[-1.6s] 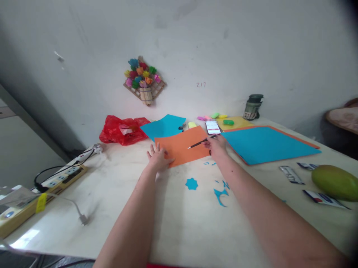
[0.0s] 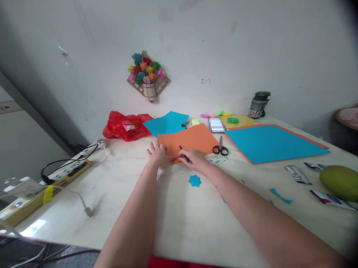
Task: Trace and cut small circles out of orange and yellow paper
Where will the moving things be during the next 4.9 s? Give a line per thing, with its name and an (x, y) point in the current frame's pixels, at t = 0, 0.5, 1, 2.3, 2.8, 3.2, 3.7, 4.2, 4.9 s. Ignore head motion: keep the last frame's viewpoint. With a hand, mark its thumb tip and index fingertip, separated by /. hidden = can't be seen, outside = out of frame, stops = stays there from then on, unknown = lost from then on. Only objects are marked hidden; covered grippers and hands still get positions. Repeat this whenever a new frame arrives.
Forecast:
left hand: (175, 156)/(166, 151) (163, 147)/(163, 153) (171, 155)/(166, 157) (173, 157)/(173, 150) (172, 158)/(174, 151) (170, 155)/(172, 148) (171, 157)/(172, 150) (173, 157)/(171, 148) (169, 157)/(169, 149)

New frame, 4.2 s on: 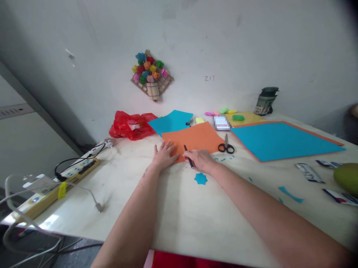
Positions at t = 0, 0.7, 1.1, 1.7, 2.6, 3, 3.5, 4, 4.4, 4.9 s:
black pencil: (188, 156) (189, 156) (188, 156) (189, 157) (189, 156) (189, 157) (189, 156) (189, 156) (189, 156) (201, 139)
right hand: (188, 160)/(185, 158) (191, 159)/(185, 158) (190, 160)/(184, 157) (190, 160)/(184, 157) (191, 159)/(184, 157) (191, 160)/(184, 157) (191, 160)/(184, 157) (192, 159)/(185, 158) (190, 158)/(184, 157) (194, 137)/(192, 141)

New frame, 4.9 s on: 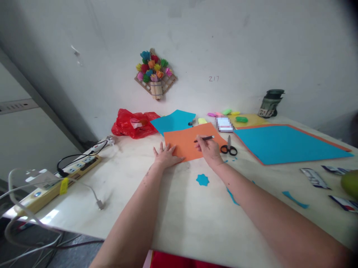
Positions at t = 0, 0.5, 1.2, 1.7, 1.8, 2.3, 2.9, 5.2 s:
black pencil: (204, 139) (198, 135) (189, 138) (189, 139) (188, 139) (187, 139) (191, 136) (203, 149)
right hand: (197, 137)/(195, 141) (187, 133)/(186, 139) (179, 144)/(181, 148) (179, 147)/(180, 150) (179, 148)/(180, 151) (178, 148)/(180, 152) (180, 143)/(182, 147) (196, 145)/(194, 143)

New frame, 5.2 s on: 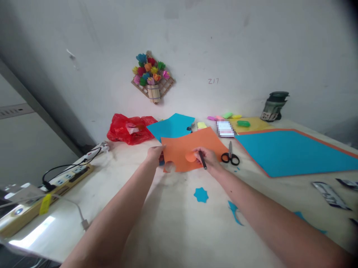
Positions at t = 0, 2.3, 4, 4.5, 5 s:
black pencil: (202, 159) (206, 154) (213, 155) stops
blue-topped stack of colored paper: (294, 152) (294, 152) (304, 149) (297, 148) (298, 149)
right hand: (195, 155)/(192, 152) (204, 149)/(200, 147) (267, 142)/(267, 140) (257, 148)/(253, 140) (262, 148)/(256, 142)

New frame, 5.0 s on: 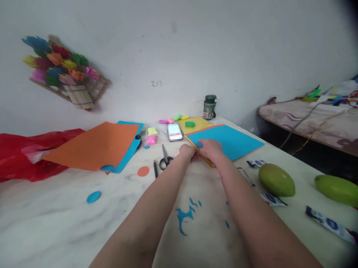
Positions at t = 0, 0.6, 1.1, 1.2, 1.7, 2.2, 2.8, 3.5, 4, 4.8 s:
right hand: (203, 148)/(199, 142) (205, 147)/(201, 142) (203, 150)/(201, 146) (202, 149)/(200, 145) (204, 144)/(198, 140) (203, 146)/(197, 143) (197, 151)/(193, 148) (198, 148)/(192, 145) (195, 150)/(193, 148) (198, 153)/(192, 148)

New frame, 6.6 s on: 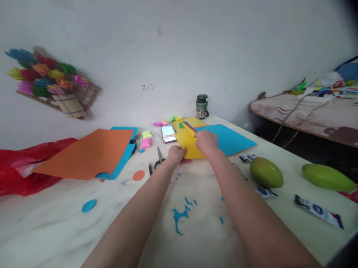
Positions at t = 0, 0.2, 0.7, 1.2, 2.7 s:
yellow paper sheet: (189, 145) (188, 143) (176, 137) (155, 131) (201, 134)
left hand: (188, 149)/(189, 152) (186, 145)/(186, 147) (151, 124)/(153, 123) (123, 119)/(122, 117) (193, 145)/(179, 137)
right hand: (199, 140)/(194, 137) (198, 144)/(193, 140) (196, 148)/(192, 146) (175, 149)/(176, 146) (205, 141)/(205, 141)

